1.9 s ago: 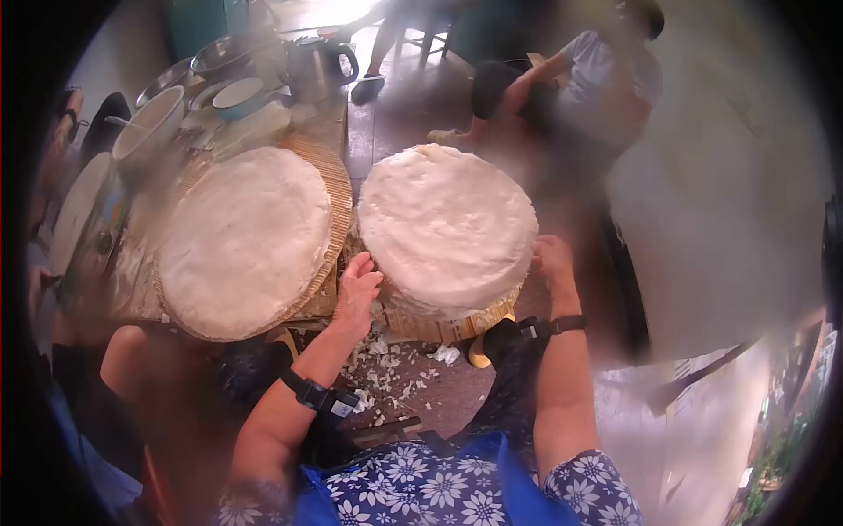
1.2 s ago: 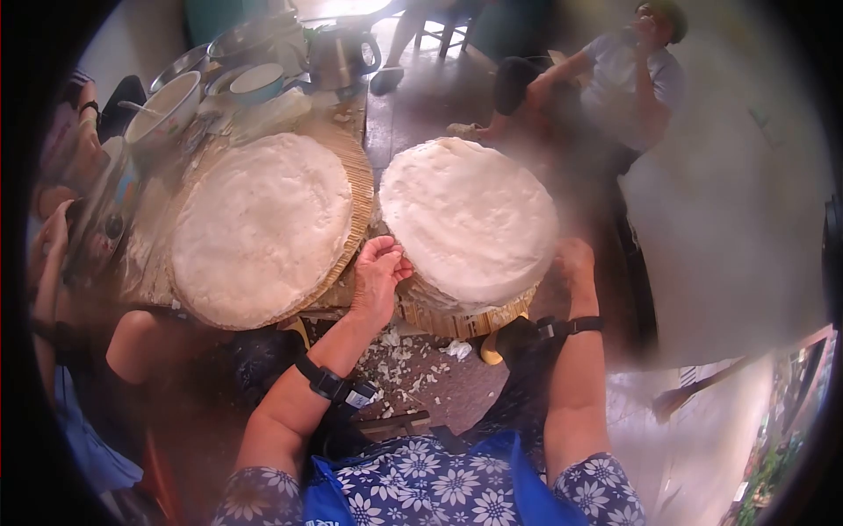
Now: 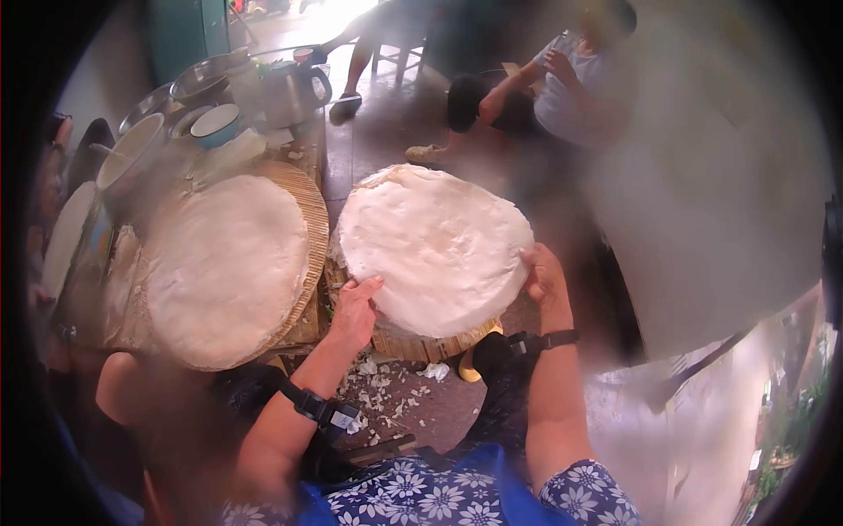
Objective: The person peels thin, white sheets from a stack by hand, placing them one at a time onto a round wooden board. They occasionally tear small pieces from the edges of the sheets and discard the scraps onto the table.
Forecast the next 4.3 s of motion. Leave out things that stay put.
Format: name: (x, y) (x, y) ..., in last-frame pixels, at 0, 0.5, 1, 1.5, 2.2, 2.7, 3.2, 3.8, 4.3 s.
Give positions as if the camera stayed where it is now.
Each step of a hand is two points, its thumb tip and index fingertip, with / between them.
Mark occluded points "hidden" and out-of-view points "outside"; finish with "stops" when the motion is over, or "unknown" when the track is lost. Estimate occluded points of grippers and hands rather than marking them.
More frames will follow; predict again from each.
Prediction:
thin white round sheet: (435, 249) (436, 234) (261, 226) (239, 262) stops
left hand: (379, 281)/(375, 272) (372, 278)/(372, 261) (146, 285)/(146, 268) (141, 306)/(130, 297) (130, 308)/(128, 302) (136, 301)/(130, 295) (132, 306)/(128, 298) (137, 303)/(132, 294) (151, 286)/(140, 272)
right hand: (521, 249)/(522, 246) (514, 242)/(512, 226) (340, 203)/(335, 181) (282, 249)/(278, 241) (285, 250)/(283, 246) (298, 249)/(299, 243) (288, 253)/(289, 245) (296, 252)/(307, 240) (354, 245)/(352, 235)

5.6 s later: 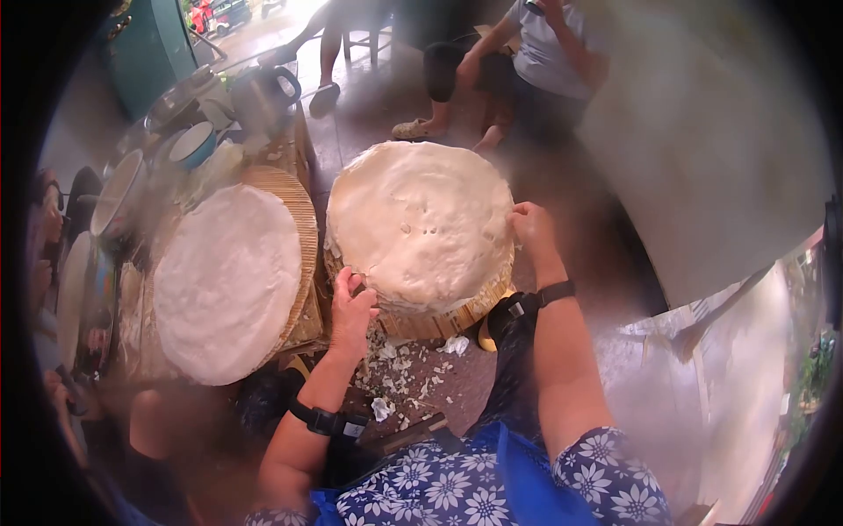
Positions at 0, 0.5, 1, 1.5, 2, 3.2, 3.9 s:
thin cream round sheet: (420, 221) (419, 220) (416, 219) (414, 213) (404, 185) (204, 299) (207, 300)
left hand: (373, 293)/(351, 270) (361, 283)/(345, 271) (347, 266)/(342, 260) (364, 258)/(356, 252) (353, 261)/(348, 252) (138, 350)/(138, 344) (136, 348)/(137, 341)
right hand: (510, 218)/(512, 214) (505, 198)/(503, 199) (499, 211)/(496, 208) (495, 206)/(493, 193) (496, 200)/(495, 181) (272, 251)/(266, 242) (270, 256)/(265, 244)

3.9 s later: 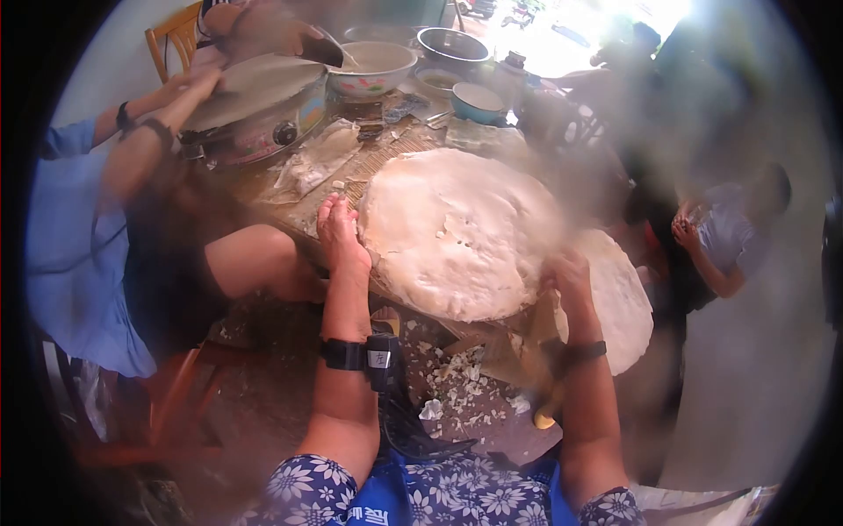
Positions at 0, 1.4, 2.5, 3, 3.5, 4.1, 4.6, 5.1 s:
thin cream round sheet: (460, 234) (477, 234) stops
thin round sheet with ragged edge: (616, 300) (616, 300) (607, 309) (610, 311) (606, 309) (611, 314) (633, 303) (580, 245)
left hand: (342, 197)/(336, 192) (580, 335)/(585, 312) (564, 328)/(557, 316) (573, 322)/(570, 313) (594, 306)/(588, 301) (586, 324)/(583, 316) (604, 313)/(605, 301) (530, 256)/(526, 232)
right hand: (550, 257)/(547, 245) (647, 342)/(643, 340) (649, 336)/(649, 337) (652, 338)/(650, 338) (648, 337)/(644, 338) (660, 333)/(656, 334) (680, 333)/(677, 321) (650, 290)/(646, 275)

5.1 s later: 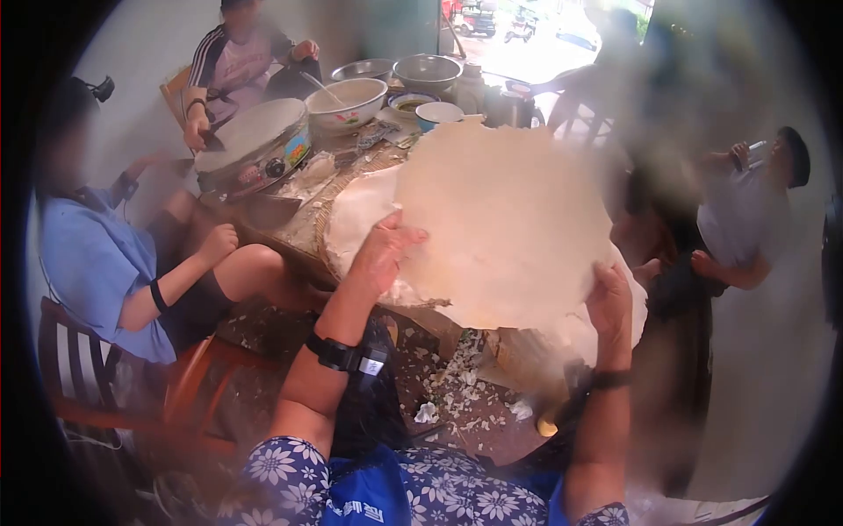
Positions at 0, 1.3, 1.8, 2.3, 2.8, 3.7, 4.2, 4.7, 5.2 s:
thin round sheet with ragged edge: (503, 224) (420, 234) (420, 233) (420, 236) (419, 235) (420, 235) (409, 228) stops
cracked thin white sheet: (580, 331) (580, 331) (580, 331) (580, 331) (580, 331) (580, 331) (580, 331) (591, 290) (591, 293)
left hand: (426, 234)/(427, 215) (336, 228)/(336, 208) (335, 226)/(338, 209) (338, 230)/(338, 207) (338, 226)/(336, 209) (344, 228)/(341, 210) (465, 252)/(469, 230) (524, 306)/(508, 282) (525, 286)/(522, 269)
right hand: (600, 263)/(595, 247) (493, 234)/(493, 234) (502, 240)/(511, 231) (500, 250)/(503, 241) (490, 249)/(493, 238) (501, 243)/(507, 236) (643, 305)/(641, 305) (644, 328)/(643, 329) (641, 329)/(642, 327)

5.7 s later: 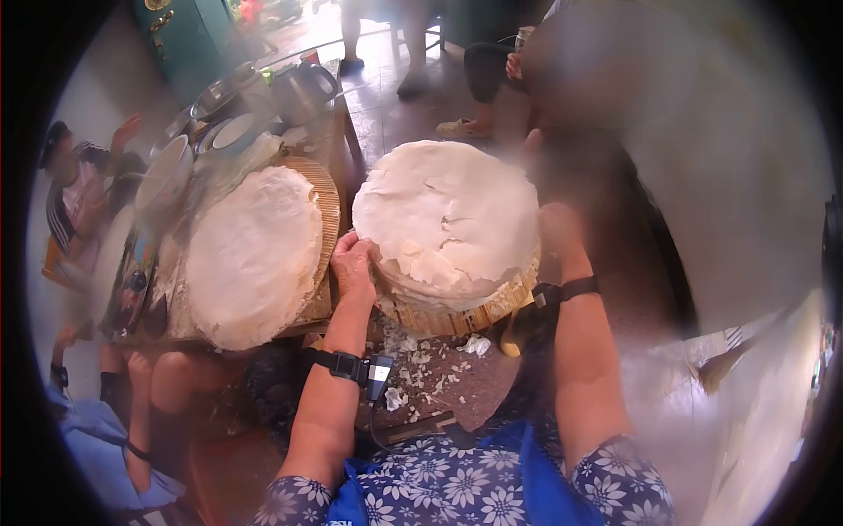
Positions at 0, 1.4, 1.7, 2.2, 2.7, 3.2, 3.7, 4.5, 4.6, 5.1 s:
cracked thin white sheet: (447, 213) (452, 205) (452, 188) (360, 170) (235, 242) (251, 253) stops
left hand: (369, 240)/(363, 230) (389, 226)/(379, 216) (393, 213)/(384, 205) (280, 227)/(273, 219) (180, 297)/(175, 289) (187, 308)/(173, 307) (197, 307)/(185, 296) stops
right hand: (539, 216)/(539, 215) (538, 202)/(535, 196) (541, 196)/(539, 190) (464, 173)/(459, 164) (289, 211)/(288, 206) (302, 220)/(305, 216) (313, 223)/(313, 215) (302, 206)/(306, 187) (286, 200)/(288, 179) (286, 205)/(292, 195)

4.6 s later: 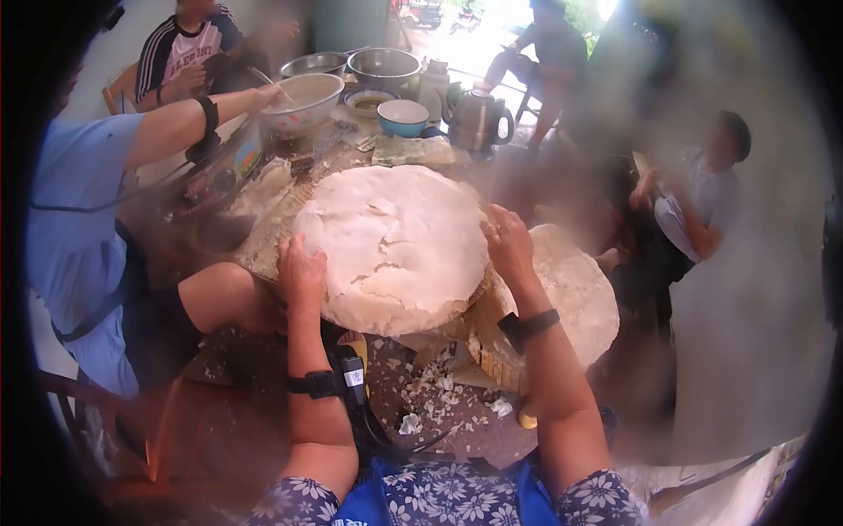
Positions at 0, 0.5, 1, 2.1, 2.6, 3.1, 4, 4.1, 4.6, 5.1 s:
left hand: (316, 252)/(300, 236) (317, 254)/(302, 239) (325, 239)/(310, 220) (537, 367)/(533, 355) (544, 334)/(543, 333) (529, 339)/(531, 335) (540, 348)/(542, 342) (538, 349)/(540, 344) (543, 355)/(546, 346) (549, 363)/(550, 350)
right hand: (487, 224)/(493, 208) (469, 224)/(472, 218) (568, 313)/(569, 305) (567, 352)/(571, 343) (564, 348)/(563, 345) (552, 355)/(551, 351) (558, 349)/(556, 345) (559, 346)/(558, 342) (560, 352)/(560, 346) (558, 352)/(558, 350)

